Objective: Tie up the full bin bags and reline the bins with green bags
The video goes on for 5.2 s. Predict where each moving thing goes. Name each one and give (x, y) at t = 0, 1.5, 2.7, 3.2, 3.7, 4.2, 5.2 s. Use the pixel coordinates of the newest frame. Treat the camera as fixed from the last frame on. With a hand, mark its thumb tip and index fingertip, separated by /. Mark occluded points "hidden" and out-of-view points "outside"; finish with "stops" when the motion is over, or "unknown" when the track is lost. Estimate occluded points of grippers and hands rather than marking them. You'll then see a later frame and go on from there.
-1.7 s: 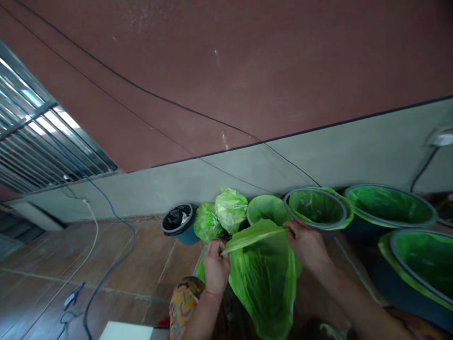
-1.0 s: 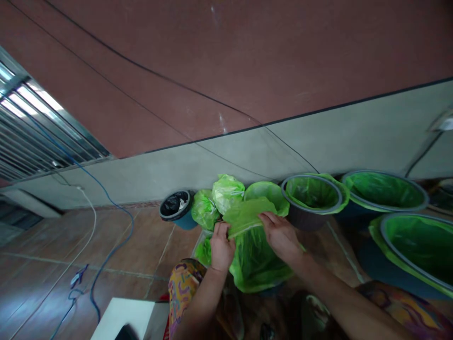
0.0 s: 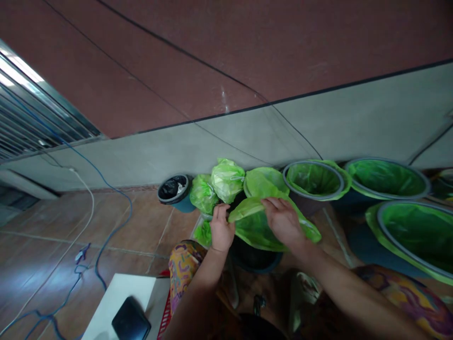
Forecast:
green plastic bin bag: (263, 227) (253, 236) (256, 253) (256, 242) stops
left hand: (227, 221)/(231, 208) (217, 224)/(218, 212) (236, 256)/(244, 253) (247, 234)/(252, 235) (243, 229)/(248, 227) (237, 225)/(241, 225) (247, 223)/(247, 227)
right hand: (267, 208)/(260, 203) (274, 199)/(270, 201) unknown

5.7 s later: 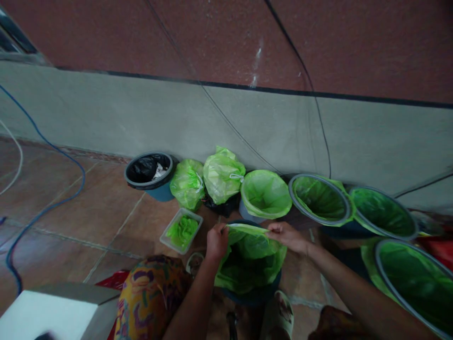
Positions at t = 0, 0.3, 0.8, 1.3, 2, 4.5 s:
left hand: (226, 228)/(229, 230) (228, 227)/(229, 232) (228, 224)/(229, 230) (234, 222)/(232, 231) (232, 226)/(234, 227) (210, 241)/(212, 245)
right hand: (264, 235)/(269, 241) (268, 229)/(266, 233) (258, 229)/(256, 232) (250, 234)/(249, 238) (261, 224)/(257, 226) (275, 240)/(270, 245)

